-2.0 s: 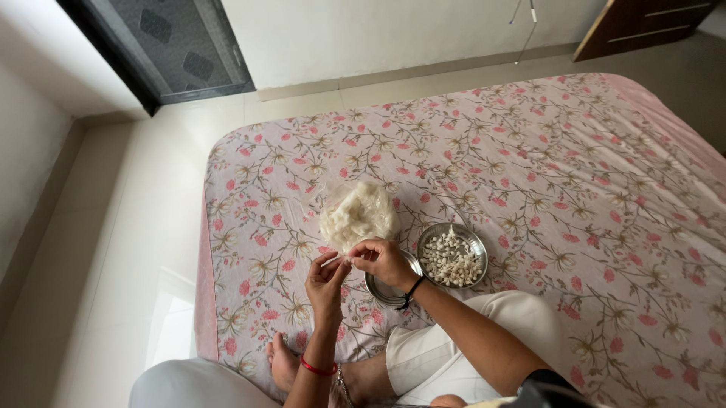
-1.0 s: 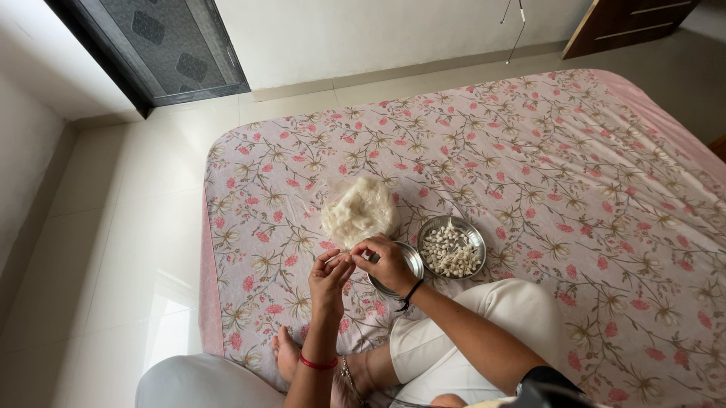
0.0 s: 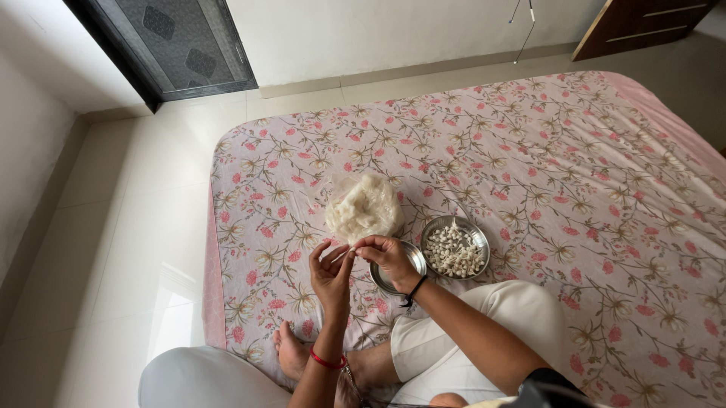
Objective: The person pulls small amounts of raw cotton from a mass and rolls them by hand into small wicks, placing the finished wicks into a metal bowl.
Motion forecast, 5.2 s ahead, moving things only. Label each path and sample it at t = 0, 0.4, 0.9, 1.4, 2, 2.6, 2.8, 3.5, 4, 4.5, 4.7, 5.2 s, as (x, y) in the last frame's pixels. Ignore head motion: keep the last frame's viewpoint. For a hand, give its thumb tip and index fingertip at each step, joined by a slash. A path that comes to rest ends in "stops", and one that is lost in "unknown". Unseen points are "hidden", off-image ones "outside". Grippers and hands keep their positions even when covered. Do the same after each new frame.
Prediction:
small white cotton wick: (353, 250) (357, 257) (355, 269) (354, 265) (347, 265) (346, 267) (344, 264) (344, 264) (343, 268) (351, 262) (355, 261) (359, 256)
left hand: (349, 256)/(329, 243) (353, 260)/(337, 239) (356, 272)/(349, 250) (347, 267)/(339, 250) (342, 267)/(343, 251) (342, 267)/(344, 252) (343, 266)/(345, 254) (341, 263)/(338, 253) (337, 263)/(335, 257) (343, 262)/(343, 258) (348, 263)/(347, 259) (348, 258)/(352, 250)
right hand: (362, 250)/(357, 247) (366, 254)/(364, 253) (362, 271)/(355, 270) (359, 263)/(360, 260) (352, 273)/(351, 265) (354, 271)/(350, 265) (354, 269)/(350, 264) (371, 288)/(387, 259) (372, 271)/(394, 266) (364, 259)/(361, 250) (360, 267)/(357, 253) (362, 255)/(367, 255)

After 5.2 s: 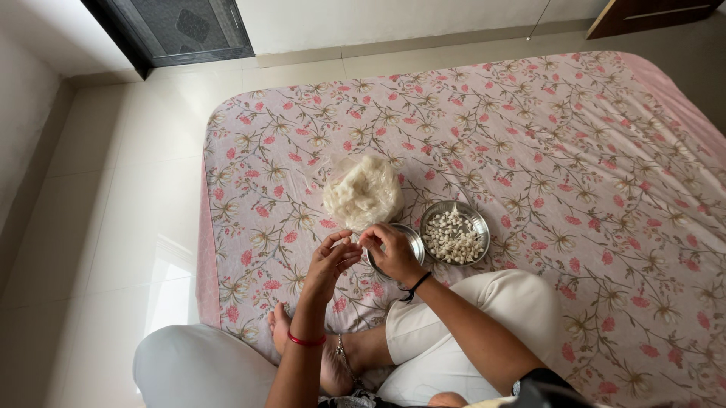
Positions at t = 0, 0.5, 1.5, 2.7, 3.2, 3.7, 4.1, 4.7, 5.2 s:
small white cotton wick: (356, 241) (358, 239) (356, 237) (359, 234) (359, 236) (360, 235) (365, 240) (372, 229) (365, 243)
left hand: (345, 243)/(349, 234) (348, 244)/(350, 232) (343, 242)/(340, 232) (350, 244)/(350, 232) (357, 247)/(355, 233) (348, 241)/(344, 233) (352, 242)/(350, 234) (343, 237)/(348, 234) (367, 250)/(362, 237)
right hand: (360, 241)/(365, 241) (363, 234)/(371, 242) (361, 241)/(359, 225) (366, 233)/(374, 243) (365, 233)/(369, 247) (372, 233)/(369, 222) (364, 244)/(365, 234) (379, 227)/(381, 231) (369, 232)/(381, 248)

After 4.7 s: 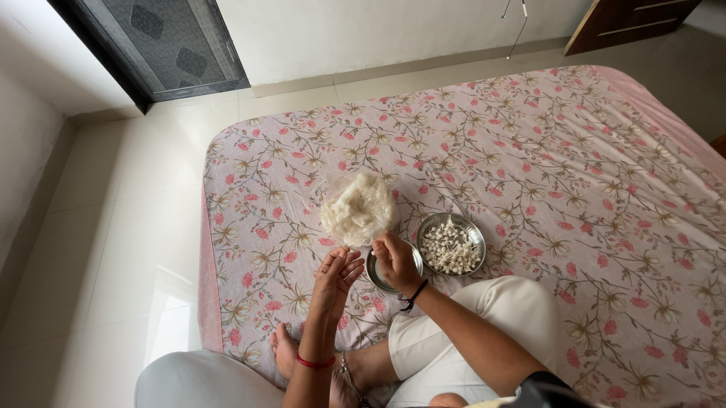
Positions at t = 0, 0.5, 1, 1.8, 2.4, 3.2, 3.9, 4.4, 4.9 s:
small white cotton wick: (369, 245) (363, 259) (361, 253) (363, 255) (368, 254) (407, 223) hidden hidden hidden
left hand: (341, 254)/(346, 252) (365, 266)/(360, 253) (353, 260)/(350, 252) (349, 259)/(349, 253) (347, 257)/(352, 255) (339, 255)/(345, 251) (330, 252)/(337, 250) (353, 231)/(351, 228) (368, 213)/(347, 210)
right hand: (376, 242)/(377, 246) (366, 247)/(378, 263) (375, 243)/(368, 253) (367, 262)/(361, 247) (371, 246)/(375, 247) (402, 213)/(422, 223) (426, 171)/(431, 191) (382, 183)/(378, 187) (375, 191)/(377, 187)

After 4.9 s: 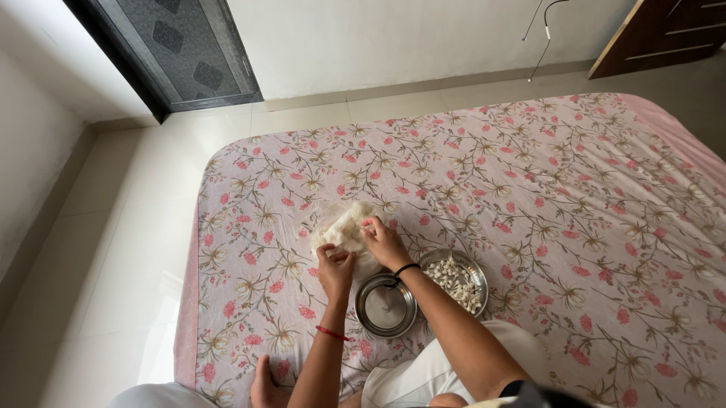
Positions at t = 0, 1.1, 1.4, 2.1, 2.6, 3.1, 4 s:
small white cotton tuft: hidden (356, 247) (355, 242) (332, 263) stops
left hand: (353, 253)/(332, 248) (356, 263)/(350, 246) (353, 268)/(345, 252) (335, 274)/(324, 260) (328, 274)/(319, 262) stops
right hand: (362, 230)/(366, 226) (357, 245)/(357, 229) (361, 239)/(360, 222) (340, 262)/(339, 242) (337, 268)/(338, 245) (339, 266)/(338, 245) (338, 265)/(335, 251)

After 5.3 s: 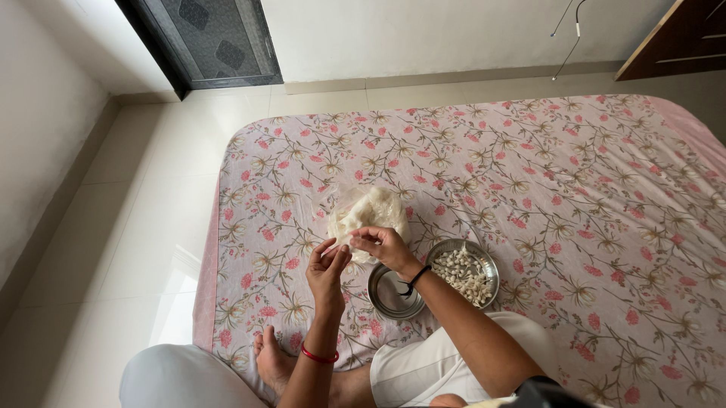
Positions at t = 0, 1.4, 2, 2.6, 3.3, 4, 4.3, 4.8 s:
right hand: (356, 242)/(351, 238) (363, 235)/(358, 232) (349, 244)/(348, 239) (354, 239)/(352, 236) (348, 245)/(348, 239) (358, 235)/(356, 232) (349, 248)/(349, 242) (371, 229)/(366, 221)

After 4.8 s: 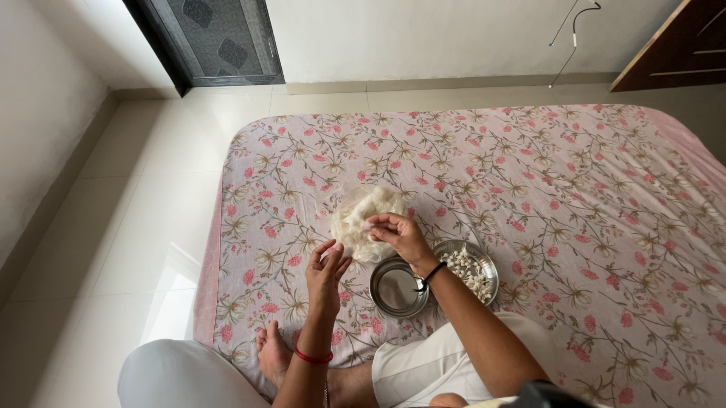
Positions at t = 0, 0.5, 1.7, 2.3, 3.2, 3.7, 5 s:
small white cotton tuft: (355, 238) (347, 249) (343, 249) (347, 251) (348, 251) (351, 255) (340, 266)
left hand: (338, 251)/(334, 242) (333, 251)/(333, 244) (339, 253)/(329, 243) (344, 254)/(334, 242) (346, 255)/(332, 240) (349, 259)/(330, 237) (334, 271)/(325, 253)
right hand: (375, 228)/(370, 220) (370, 234)/(358, 239) (355, 253)/(350, 247) (354, 256)/(351, 248) (352, 255)/(355, 228) (357, 258)/(354, 248) (343, 271)/(345, 266)

